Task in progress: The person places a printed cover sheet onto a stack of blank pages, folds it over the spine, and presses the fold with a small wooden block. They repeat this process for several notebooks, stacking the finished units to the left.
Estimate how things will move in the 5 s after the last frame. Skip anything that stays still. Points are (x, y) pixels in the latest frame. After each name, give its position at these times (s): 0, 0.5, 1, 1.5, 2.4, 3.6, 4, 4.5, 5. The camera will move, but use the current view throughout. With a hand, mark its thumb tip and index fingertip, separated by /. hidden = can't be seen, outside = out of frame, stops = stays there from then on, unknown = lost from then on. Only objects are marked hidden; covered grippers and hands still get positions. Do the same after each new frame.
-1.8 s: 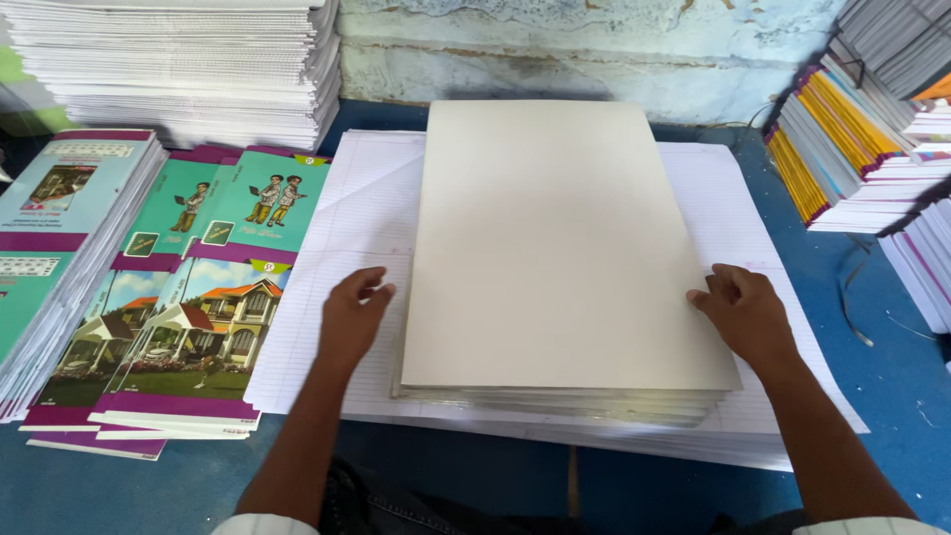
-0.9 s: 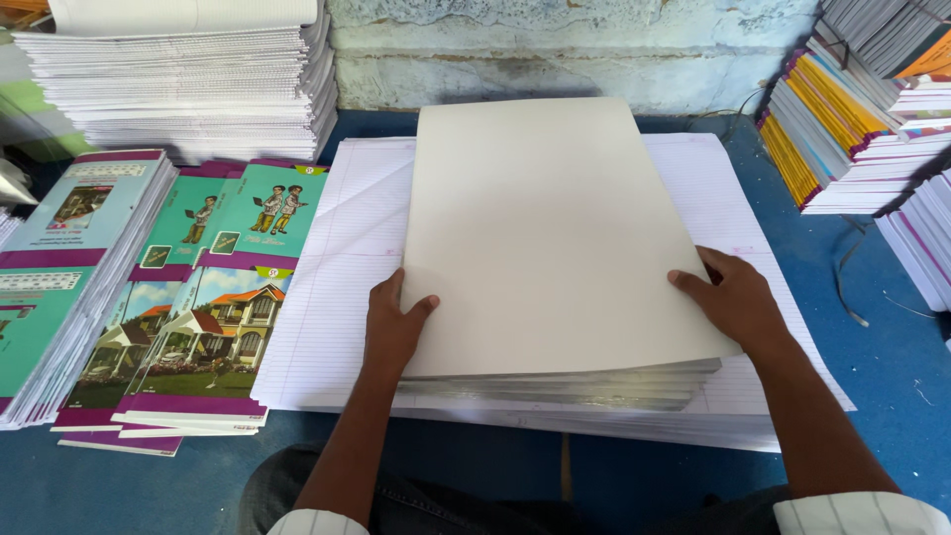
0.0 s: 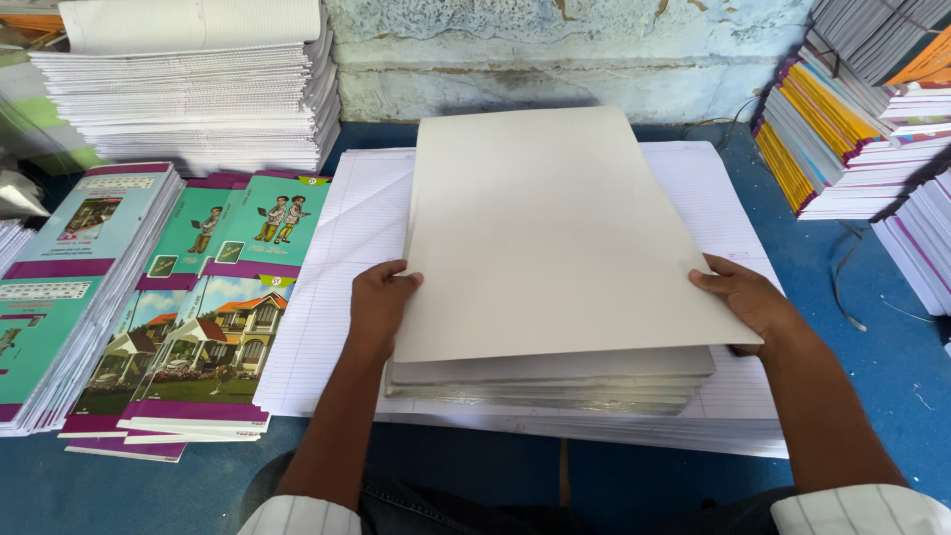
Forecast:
printed cover sheet with white back: (553, 230) (580, 244) (612, 240) (611, 241) (582, 240) (570, 211) (546, 203) stops
left hand: (421, 275)/(408, 263) (452, 291)/(434, 270) (479, 297)/(460, 275) (488, 293)/(464, 272) (491, 297)/(513, 270) (501, 224)/(510, 259) (510, 234)/(511, 260) stops
right hand: (693, 275)/(691, 265) (727, 282)/(729, 262) (779, 247)/(775, 250) (780, 230)/(753, 221) (675, 247)/(670, 208) (545, 279)/(544, 241) (513, 295)/(507, 253) (546, 231)/(555, 199) (562, 205)/(581, 172)

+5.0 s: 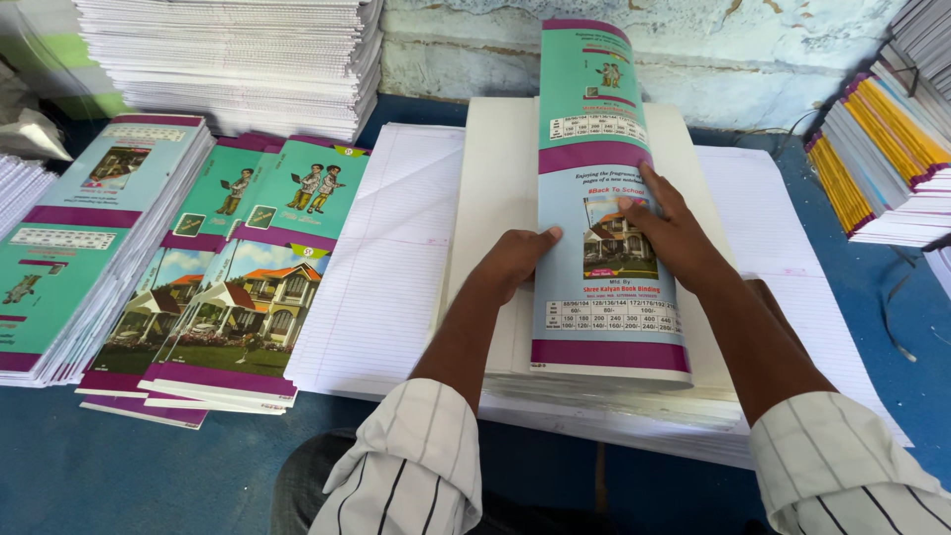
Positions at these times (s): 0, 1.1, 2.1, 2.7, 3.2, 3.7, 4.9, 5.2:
printed cover sheet with white back: (600, 196) (602, 214) (595, 221) (593, 219) (593, 221) (591, 220) (595, 226) (596, 226)
left hand: (558, 229)/(558, 257) (549, 249)/(516, 241) (522, 249)/(514, 245) (522, 248)/(514, 245) (525, 247)/(518, 233) (547, 257)/(539, 241) (566, 241)/(573, 216) (565, 237)/(570, 218)
right hand: (625, 200)/(643, 169) (611, 224)/(641, 185) (599, 231)/(626, 192) (595, 234)/(623, 193) (593, 235)/(622, 196) (590, 234)/(617, 196) (601, 219)/(614, 173) (600, 224)/(615, 182)

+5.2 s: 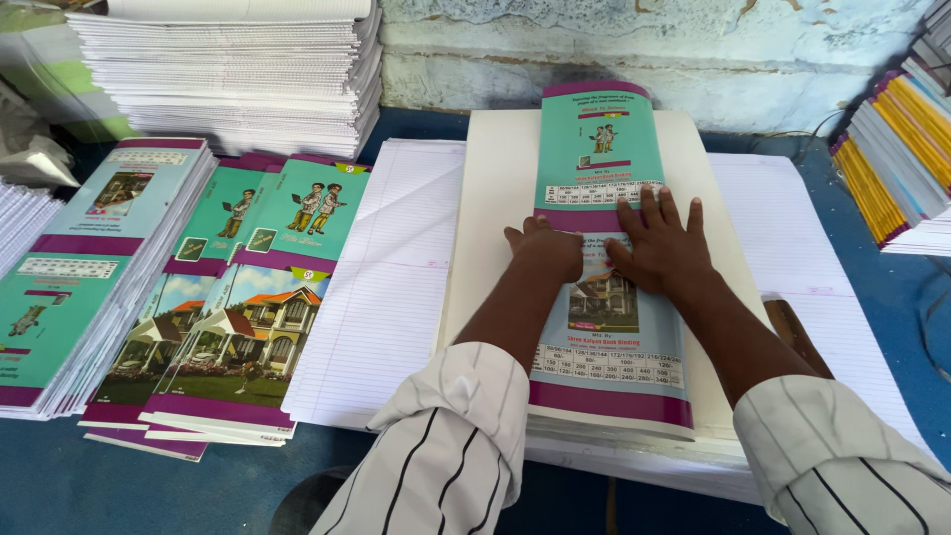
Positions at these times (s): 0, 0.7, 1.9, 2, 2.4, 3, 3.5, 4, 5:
small dark wooden block: (798, 339) (798, 339) (798, 339) (798, 339) (798, 339) (805, 356) (808, 346) (734, 269) (669, 269)
left hand: (572, 259)/(577, 238) (573, 267)/(576, 237) (585, 304)/(568, 258) (583, 301)/(568, 257) (582, 302)/(571, 247) (581, 306)/(569, 249) (581, 307)/(567, 248) (584, 306)/(569, 244) (581, 309)/(579, 243)
right hand: (609, 245)/(624, 199) (606, 249)/(639, 200) (651, 218)/(651, 219) (672, 226)/(668, 229) (768, 278)/(777, 262) (786, 344)/(804, 330) (780, 331)/(795, 320) (729, 278)/(726, 260) (677, 283)/(658, 249)

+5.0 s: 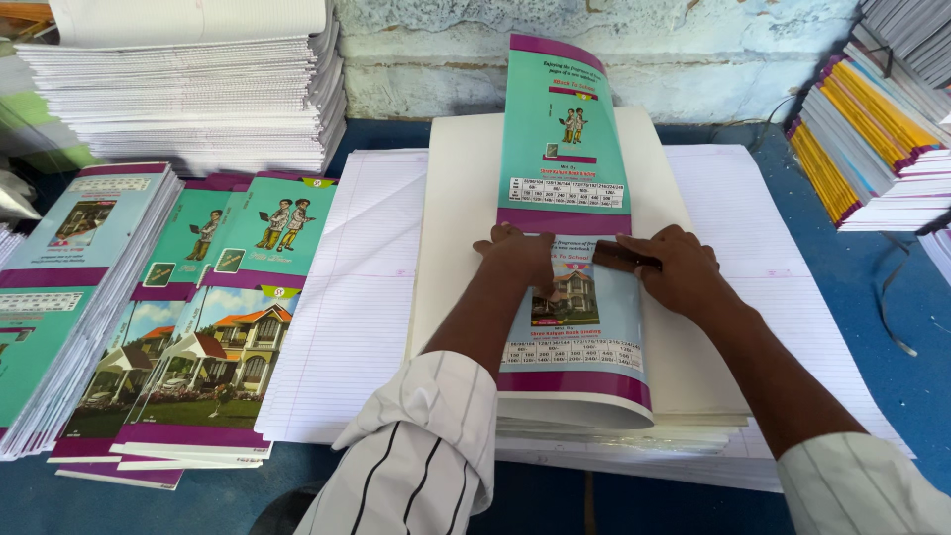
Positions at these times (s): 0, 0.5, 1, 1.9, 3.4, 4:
small dark wooden block: (627, 259) (622, 225) (622, 199) (622, 167) (623, 150) (625, 144)
left hand: (551, 304)/(547, 240) (548, 305)/(547, 244) (552, 306)/(549, 245) (554, 305)/(546, 239) (549, 254)/(553, 219) (550, 254)/(562, 208)
right hand: (641, 273)/(621, 241) (633, 242)/(615, 211) (633, 214)/(617, 187) (627, 186)/(626, 155) (628, 170)/(628, 139) (631, 164)/(632, 134)

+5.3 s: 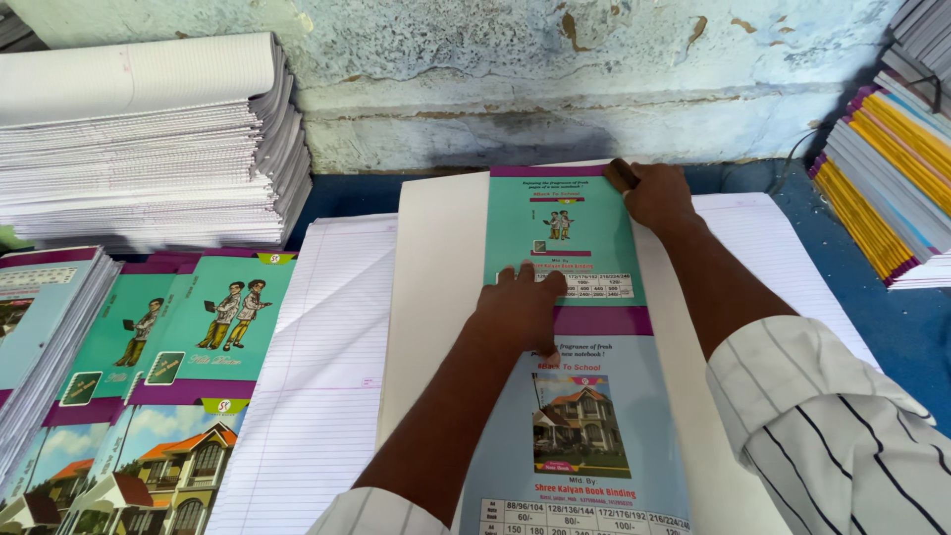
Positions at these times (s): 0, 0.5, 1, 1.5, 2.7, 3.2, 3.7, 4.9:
small dark wooden block: (624, 178) (621, 207) (623, 243) (630, 271) (648, 336) (654, 350) (679, 379) (681, 409)
left hand: (552, 367)/(559, 288) (549, 363)/(560, 286) (548, 356)/(557, 284) (552, 343)/(548, 274) (582, 372)/(541, 323) (572, 426)/(541, 321) (578, 426)/(539, 336) (572, 426)/(543, 332)
right hand: (614, 180)/(630, 174) (625, 224)/(631, 190) (626, 261)/(628, 222) (635, 289)/(630, 248) (657, 356)/(648, 311) (668, 374)/(653, 327) (697, 403)/(672, 353) (699, 431)/(672, 381)

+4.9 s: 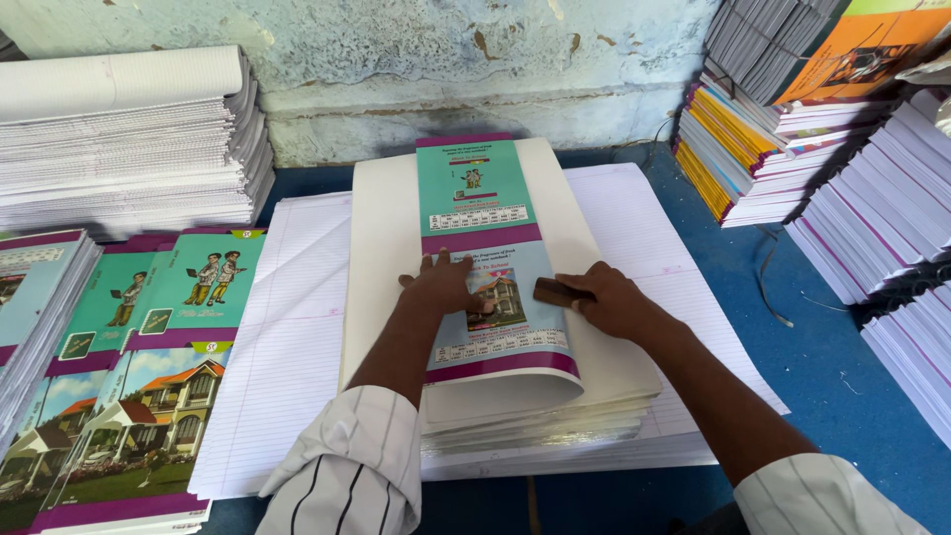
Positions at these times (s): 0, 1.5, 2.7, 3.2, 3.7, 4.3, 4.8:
printed cover sheet with white back: (484, 253) (487, 258) (489, 258) (492, 263) (499, 272) stops
small dark wooden block: (566, 294) (578, 379) (658, 336) (656, 334) hidden hidden hidden
left hand: (493, 316)/(470, 258) (493, 315)/(469, 257) (493, 316)/(469, 259) (496, 323)/(472, 267) (503, 332)/(475, 276) stops
right hand: (578, 306)/(560, 277) (595, 385)/(558, 371) (657, 327)/(652, 304) (639, 306)/(649, 291) (603, 296)/(611, 291) (580, 298)/(579, 309) (578, 294)/(581, 310)

